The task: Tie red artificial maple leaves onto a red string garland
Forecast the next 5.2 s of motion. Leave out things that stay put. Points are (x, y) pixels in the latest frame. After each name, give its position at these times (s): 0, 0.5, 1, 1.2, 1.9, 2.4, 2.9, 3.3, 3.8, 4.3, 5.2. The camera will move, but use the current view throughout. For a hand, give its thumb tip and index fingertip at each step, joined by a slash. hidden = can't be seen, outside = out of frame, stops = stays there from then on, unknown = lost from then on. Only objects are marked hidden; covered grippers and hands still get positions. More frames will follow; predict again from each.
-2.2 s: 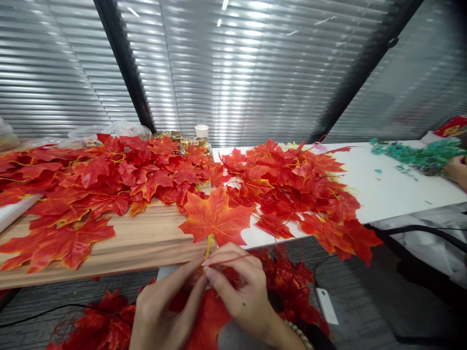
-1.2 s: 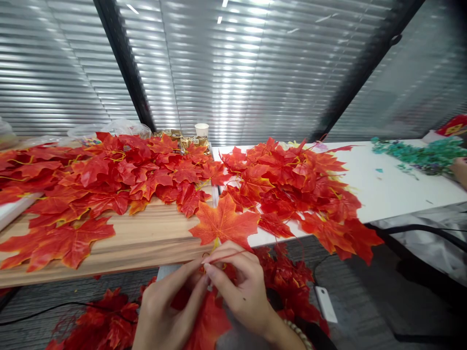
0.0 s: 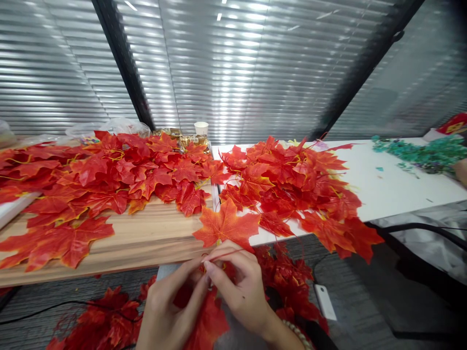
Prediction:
red maple leaf with yellow stem: (227, 226) (227, 227) (229, 228) (229, 228) (229, 227) (229, 227) (225, 240) (193, 225) (169, 226) (150, 256) (225, 217)
red garland string: (226, 254) (226, 254) (226, 253) (227, 253) (226, 253) (226, 253) (222, 261) (223, 252) (224, 254) (223, 263) (220, 253)
left hand: (209, 277)/(213, 260) (210, 278)/(215, 261) (210, 279)/(215, 263) (210, 278)/(214, 261) (211, 278)/(215, 262) (211, 278)/(215, 263) (211, 285)/(212, 275) (204, 277)/(206, 268) (200, 279)/(204, 275) (201, 283)/(200, 283) (209, 268)/(209, 261)
right hand: (209, 266)/(203, 271) (209, 267)/(203, 271) (210, 264)/(204, 271) (210, 265)/(204, 270) (209, 266)/(203, 270) (209, 266)/(203, 271) (209, 272)/(205, 280) (210, 262)/(206, 272) (212, 265)/(206, 272) (211, 271)/(202, 278) (206, 263)/(200, 260)

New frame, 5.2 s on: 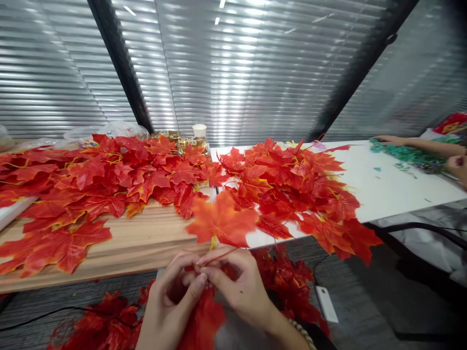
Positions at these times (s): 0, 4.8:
red garland string: (217, 257) (187, 226)
right hand: (203, 268)/(197, 265) (374, 221)/(347, 225)

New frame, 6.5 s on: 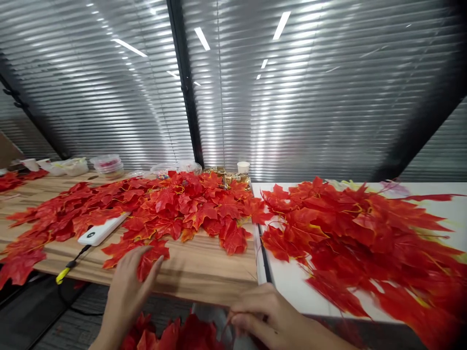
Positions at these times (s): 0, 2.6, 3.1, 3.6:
red garland string: (228, 319) (252, 289) (265, 301) (257, 280)
large red maple leaf: (139, 255) hidden (234, 268) (228, 272)
right hand: (230, 318)/(231, 340) (265, 291)/(252, 287) (265, 292)/(261, 303) (261, 292)/(256, 302)

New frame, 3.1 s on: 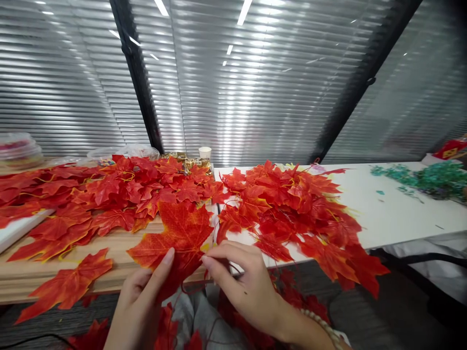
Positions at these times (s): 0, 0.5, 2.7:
red garland string: (205, 267) (200, 252) (198, 265)
large red maple leaf: (175, 245) (163, 238) (149, 254)

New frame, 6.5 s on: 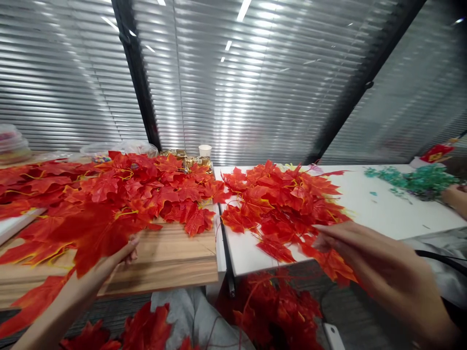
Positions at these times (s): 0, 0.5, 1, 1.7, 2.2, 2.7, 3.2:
red garland string: (255, 282) hidden hidden (262, 261) (252, 272) (247, 273) (223, 282)
large red maple leaf: hidden hidden hidden (122, 271) (131, 285) (127, 298) (106, 304)

